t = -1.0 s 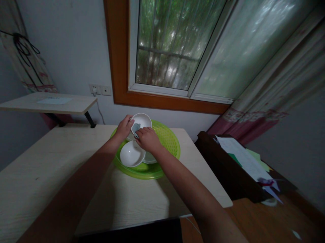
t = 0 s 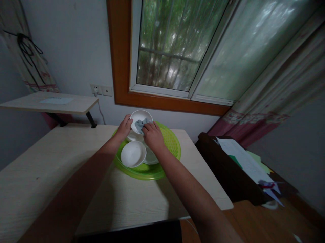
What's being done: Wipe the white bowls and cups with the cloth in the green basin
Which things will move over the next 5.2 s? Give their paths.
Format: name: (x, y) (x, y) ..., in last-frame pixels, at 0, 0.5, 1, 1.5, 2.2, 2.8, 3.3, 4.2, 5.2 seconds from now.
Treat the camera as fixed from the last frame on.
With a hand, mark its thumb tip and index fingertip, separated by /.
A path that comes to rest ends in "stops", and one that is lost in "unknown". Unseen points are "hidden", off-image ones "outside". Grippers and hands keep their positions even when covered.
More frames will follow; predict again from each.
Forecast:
small grey-blue cloth: (141, 125) (138, 125) (138, 128) (140, 128) (135, 130) (141, 128) (136, 131) (141, 129) (143, 127)
right hand: (144, 132)/(142, 131) (144, 132)/(141, 128) (136, 138)/(138, 130) (138, 138)/(138, 128) (132, 142)/(133, 131) (135, 139)/(140, 131) (139, 137)/(137, 135) (143, 134)/(142, 131) (136, 139)/(141, 132)

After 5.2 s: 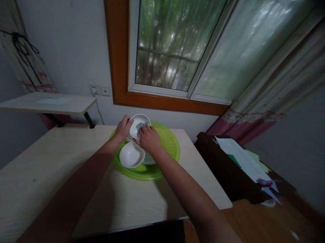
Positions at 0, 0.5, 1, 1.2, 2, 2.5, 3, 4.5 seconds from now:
small grey-blue cloth: (141, 128) (136, 131) (139, 128) (141, 129) (138, 130) (135, 134) (139, 128) (135, 134)
right hand: (135, 139)/(140, 132) (130, 146)/(131, 130) (133, 140)/(140, 127) (133, 140)/(140, 135) (133, 140)/(139, 126) (135, 141)/(137, 138) (135, 140)/(138, 127) (136, 141)/(136, 137)

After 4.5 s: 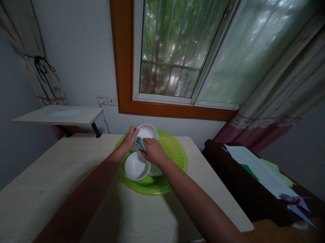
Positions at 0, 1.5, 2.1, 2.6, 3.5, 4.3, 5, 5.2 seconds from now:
small grey-blue cloth: (140, 143) (139, 144) (140, 143) (145, 140) (138, 140) (140, 139) (146, 135) (145, 137)
left hand: (138, 130)/(138, 132) (140, 131)/(139, 133) (139, 131)/(139, 130) (137, 135)/(135, 129) (136, 129)/(135, 125) (136, 129)/(136, 126) stops
right hand: (142, 150)/(141, 146) (142, 151)/(137, 142) (142, 150)/(142, 147) (146, 144)/(145, 144) (135, 151)/(136, 142) (136, 151)/(137, 142) (141, 144)/(145, 145) (141, 145)/(144, 146)

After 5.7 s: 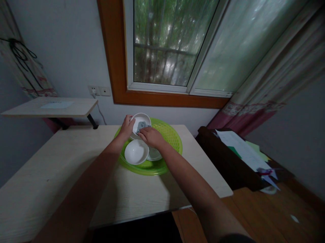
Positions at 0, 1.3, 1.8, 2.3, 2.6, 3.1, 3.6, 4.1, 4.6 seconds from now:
small grey-blue cloth: (142, 126) (148, 127) (145, 126) (142, 129) (141, 130) (147, 125) (146, 127) (148, 123) (144, 127)
left hand: (134, 119)/(133, 118) (140, 121)/(140, 121) (140, 116)/(140, 116) (138, 118)/(139, 117) stops
right hand: (138, 134)/(139, 134) (147, 137)/(146, 135) (142, 131)/(144, 134) (138, 129)/(138, 135) (141, 128)/(138, 134) (142, 136)/(145, 133) (145, 136)/(144, 135) (149, 132)/(147, 130) (142, 139)/(141, 133)

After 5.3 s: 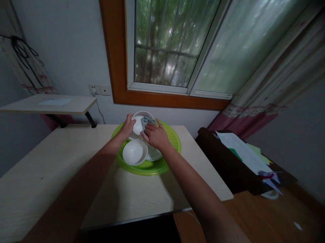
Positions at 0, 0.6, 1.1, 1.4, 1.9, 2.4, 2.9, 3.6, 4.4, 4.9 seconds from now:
small grey-blue cloth: (146, 124) (143, 126) (144, 125) (145, 125) (144, 126) (140, 128) (146, 122) (145, 126) (141, 126) (148, 126)
right hand: (141, 134)/(144, 132) (143, 135)/(140, 134) (146, 133)/(145, 134) (146, 132)/(145, 133) (146, 133)/(145, 133) (141, 139)/(137, 134) (143, 132)/(144, 131) (140, 135)/(143, 134) (135, 144)/(135, 130) (140, 137)/(144, 131)

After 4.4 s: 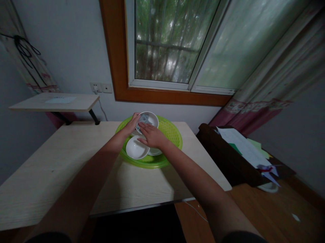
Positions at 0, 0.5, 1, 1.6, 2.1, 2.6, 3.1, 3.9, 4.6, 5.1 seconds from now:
small grey-blue cloth: (143, 122) (150, 123) (143, 122) (142, 127) (141, 125) (142, 128) (140, 127) (139, 127) (145, 124) (147, 119)
left hand: (139, 116)/(142, 116) (138, 115)/(140, 114) (140, 116)/(141, 115) (139, 116)/(140, 114) (139, 116)/(141, 114) (136, 113)/(137, 111) (138, 115)/(139, 112) (136, 114)/(138, 110) (136, 114)/(138, 109) (136, 115)/(136, 112)
right hand: (138, 140)/(138, 127) (142, 133)/(146, 127) (140, 138)/(137, 127) (145, 134)/(145, 132) (138, 139)/(138, 127) (142, 131)/(143, 130) (139, 135)/(137, 126) (140, 132)/(137, 127) (146, 131)/(143, 127) (148, 128)/(146, 127)

